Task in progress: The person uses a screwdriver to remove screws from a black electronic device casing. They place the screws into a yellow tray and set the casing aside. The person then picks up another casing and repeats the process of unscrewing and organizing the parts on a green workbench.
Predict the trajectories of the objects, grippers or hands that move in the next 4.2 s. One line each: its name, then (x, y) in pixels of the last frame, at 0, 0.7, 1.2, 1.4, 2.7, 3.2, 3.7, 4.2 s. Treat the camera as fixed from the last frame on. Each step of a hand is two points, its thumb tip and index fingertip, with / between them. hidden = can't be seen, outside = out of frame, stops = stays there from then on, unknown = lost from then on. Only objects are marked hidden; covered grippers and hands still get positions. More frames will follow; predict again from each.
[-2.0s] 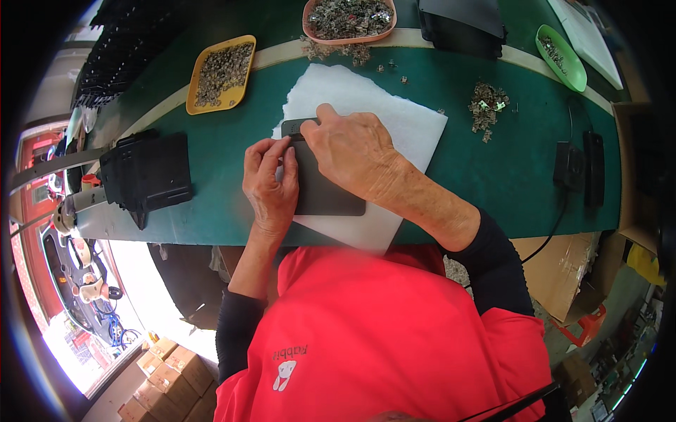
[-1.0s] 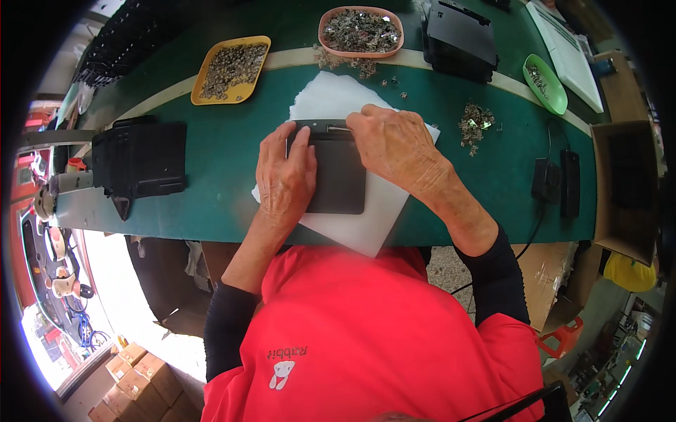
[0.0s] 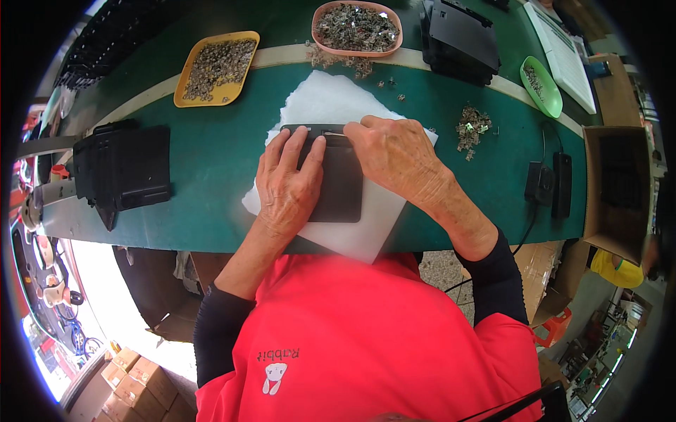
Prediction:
yellow-handled screwdriver: (338, 134) (330, 133) hidden hidden (300, 141) (299, 142) (331, 128) (360, 117)
left hand: (306, 163)/(322, 137) (311, 161)/(319, 139) (319, 159)/(321, 140) (318, 158)/(316, 136) (305, 173)/(288, 144) (308, 170)/(280, 137) (304, 165)/(285, 134) (285, 134)/(277, 141)
right hand: (361, 142)/(360, 138) (360, 146)/(351, 138) (341, 145)/(341, 146) (354, 139)/(351, 139) (329, 155)/(313, 140) (323, 156)/(325, 150) (312, 158)/(311, 152) (374, 128)/(371, 125)

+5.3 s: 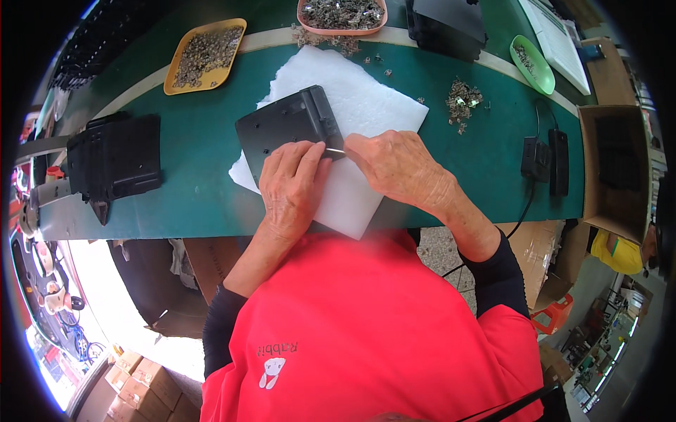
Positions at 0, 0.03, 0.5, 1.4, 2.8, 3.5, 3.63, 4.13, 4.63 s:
black plastic casing: (288, 135) (288, 135) (289, 133) (290, 129) (294, 136) (293, 136) (295, 134) (306, 130) outside
yellow-handled screwdriver: (340, 152) (340, 153) (342, 156) (363, 157) (353, 46) (338, 58) (358, 72) (375, 101) (505, 29)
left hand: (322, 161)/(321, 144) (322, 161)/(321, 145) (324, 161)/(325, 154) (316, 158)/(309, 142) (339, 159)/(330, 115) (338, 157)/(330, 125) (336, 158)/(332, 129) (346, 165)/(342, 136) (253, 114)/(244, 97)
right hand: (360, 155)/(362, 155) (360, 157)/(362, 157) (367, 164)/(354, 155) (366, 153)/(353, 143) (322, 69)/(336, 75) (320, 86)/(327, 82) (339, 85)/(342, 82) (350, 115)/(354, 125) outside/(509, 8)

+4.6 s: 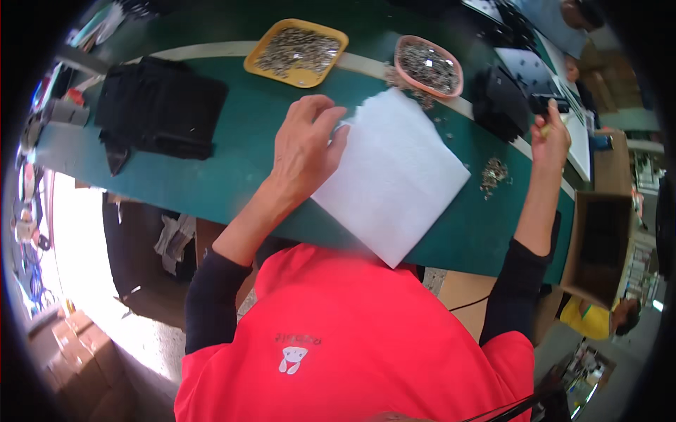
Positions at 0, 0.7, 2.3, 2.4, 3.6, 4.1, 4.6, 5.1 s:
black plastic casing: (528, 80) (517, 97) stops
black plastic casing: hidden (196, 112) (317, 154) (317, 155) (410, 178) (345, 152) (375, 182) (379, 181)
yellow-handled screwdriver: (546, 129) (528, 177) (533, 180) (534, 181) (497, 171) (507, 161) (492, 164) (427, 129)
white foam sheet: (384, 174) (384, 174) (384, 174) (384, 174) (419, 203) (366, 177) (375, 175) (366, 169)
left hand: (343, 128)/(344, 110) (185, 108)/(168, 93) (313, 159)/(287, 110) (317, 166)/(290, 114) (399, 165)/(391, 138) (334, 133)/(340, 111) (373, 150)/(367, 135) (371, 144)/(366, 133)
right hand: (553, 104)/(555, 113) (534, 158)/(515, 151) (520, 179)/(519, 181) (521, 180)/(519, 182) (486, 174)/(485, 171) (495, 165)/(492, 163) (480, 168)/(483, 169) (407, 137)/(412, 142)

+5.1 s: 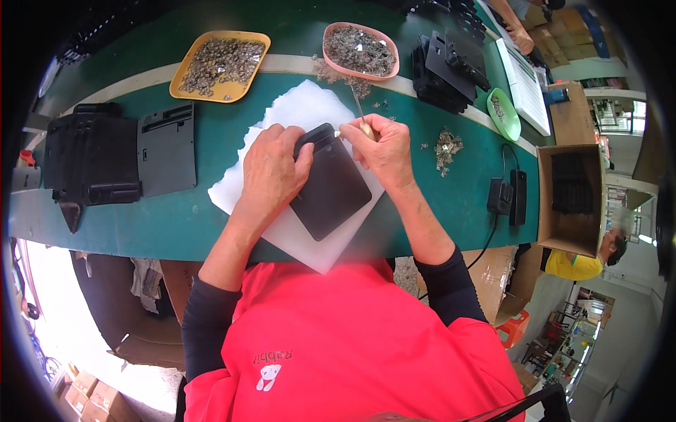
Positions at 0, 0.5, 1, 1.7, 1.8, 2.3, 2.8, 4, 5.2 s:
black plastic casing: (323, 183) (327, 182) (326, 183) (324, 183) (325, 184) (325, 183) (322, 189) (329, 194) (330, 194)
yellow-handled screwdriver: (362, 117) (350, 143) (335, 141) (355, 124) (355, 123) (343, 129) (329, 147) (324, 155) (323, 153)
left hand: (306, 146)/(299, 136) (311, 147)/(303, 139) (313, 147)/(305, 138) (311, 148)/(302, 140) (311, 148)/(303, 141) (301, 154)/(292, 143) (310, 163)/(307, 134) (303, 163)/(291, 151) (308, 165)/(296, 150)
right hand: (342, 130)/(349, 134) (343, 139)/(345, 131) (350, 141)/(342, 135) (340, 138)/(347, 133) (340, 139)/(346, 134) (344, 139)/(342, 133) (347, 165)/(339, 147) (354, 170)/(337, 152) (352, 173)/(334, 149)

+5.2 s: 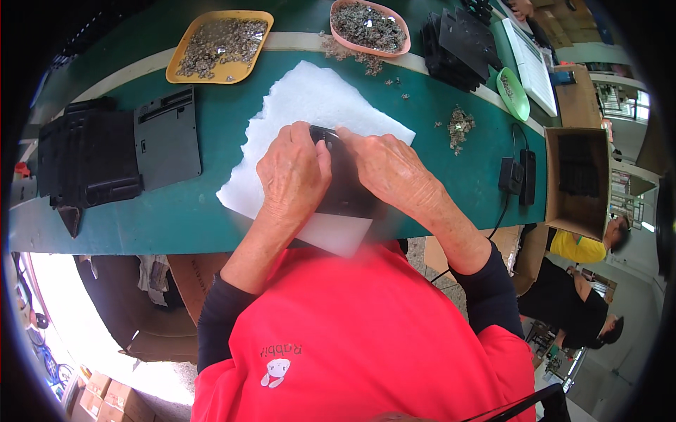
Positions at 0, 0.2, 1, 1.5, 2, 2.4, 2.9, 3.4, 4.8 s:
black plastic casing: (343, 175) (343, 174) (344, 174) (350, 174) (345, 174) (344, 175) (348, 173) (347, 173) (321, 178)
yellow-handled screwdriver: (334, 133) (334, 133) (334, 135) (334, 132) (325, 131) (323, 133) (329, 126) (329, 129) (304, 60)
left hand: (319, 146)/(305, 130) (320, 146)/(307, 135) (320, 147)/(309, 131) (318, 143)/(306, 129) (317, 142)/(303, 128) (318, 145)/(306, 129) (321, 142)/(308, 128) (321, 144)/(310, 131) (226, 77)/(226, 77)
right hand: (365, 153)/(345, 128) (368, 154)/(348, 130) (356, 147)/(356, 145) (359, 140)/(352, 138) (352, 144)/(351, 138) (341, 145)/(347, 147) (351, 130)/(347, 129) (354, 135)/(348, 134) (331, 62)/(328, 60)

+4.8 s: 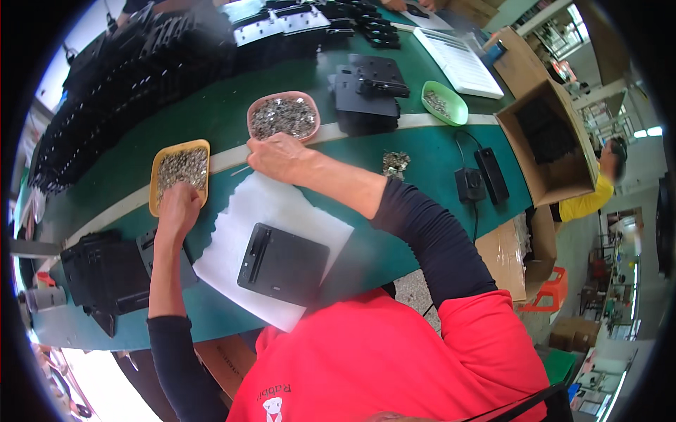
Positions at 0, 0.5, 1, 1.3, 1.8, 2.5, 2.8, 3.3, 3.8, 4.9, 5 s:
black plastic casing: (283, 264) (283, 264) (283, 264) (284, 262) (282, 264) (273, 243) (269, 244) (274, 241) stops
yellow-handled screwdriver: (246, 168) (277, 159) (295, 182) (293, 193) (285, 193) (334, 273) (324, 202) (303, 197) (309, 187) stops
left hand: (194, 200)/(195, 199) (192, 211)/(193, 208) (254, 232)/(254, 229) (260, 256)/(260, 252) (264, 273)/(261, 267) (243, 234)/(243, 231) (259, 235)/(258, 230) (268, 226)/(265, 221) stops
right hand: (267, 162)/(265, 159) (267, 167)/(269, 166) (276, 198)/(278, 197) (274, 211)/(280, 209) (273, 220)/(275, 215) (312, 279)/(310, 272) (306, 222)/(304, 218) (295, 209)/(295, 206) stops

